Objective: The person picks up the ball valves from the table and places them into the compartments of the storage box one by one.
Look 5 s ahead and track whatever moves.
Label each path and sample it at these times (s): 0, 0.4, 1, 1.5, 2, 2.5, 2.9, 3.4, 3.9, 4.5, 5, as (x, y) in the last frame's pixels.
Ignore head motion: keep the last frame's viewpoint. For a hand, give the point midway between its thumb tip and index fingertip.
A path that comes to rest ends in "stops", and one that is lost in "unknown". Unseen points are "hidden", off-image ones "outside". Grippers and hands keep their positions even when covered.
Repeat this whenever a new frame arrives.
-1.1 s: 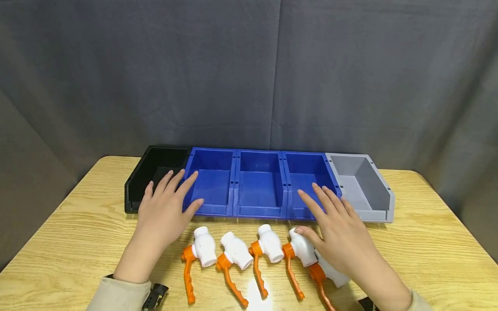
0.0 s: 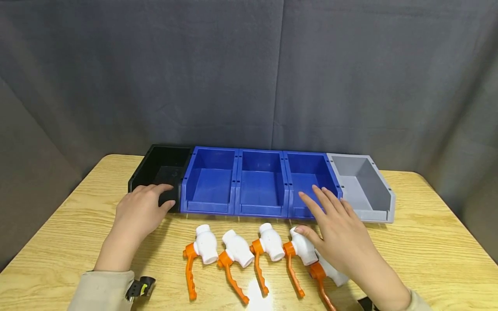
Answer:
white ball valve with orange handle: (330, 270) (330, 270) (330, 270) (330, 270) (330, 270) (330, 270) (325, 268) (326, 269) (329, 257) (345, 223) (360, 200)
right hand: (296, 207) (301, 207) (313, 217) (322, 230) (315, 243) (311, 253) (313, 261) (316, 261) (319, 253) (328, 218) (345, 193)

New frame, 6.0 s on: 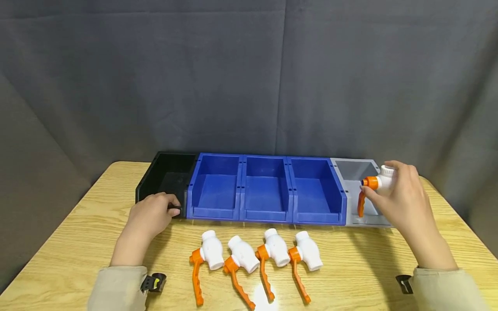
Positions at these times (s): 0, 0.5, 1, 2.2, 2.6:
white ball valve with orange handle: (384, 181) (375, 178) (367, 180) (359, 181) (356, 181)
right hand: (370, 176) (362, 173) (356, 176) (349, 178) (346, 178)

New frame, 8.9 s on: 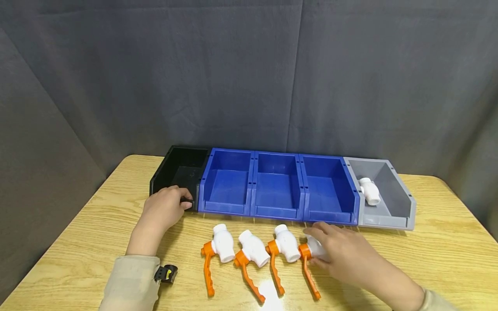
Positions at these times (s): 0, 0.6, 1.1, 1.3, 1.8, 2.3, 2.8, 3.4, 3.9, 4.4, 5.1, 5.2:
white ball valve with orange handle: (317, 249) (316, 249) (318, 249) (318, 249) (322, 248) (325, 241) (332, 225) (335, 204) (336, 191) (333, 186) (333, 178) (333, 178)
right hand: (303, 241) (304, 244) (306, 246) (307, 245) (310, 242) (314, 234) (321, 219) (323, 201) (325, 189) (323, 185) (324, 177) (323, 177)

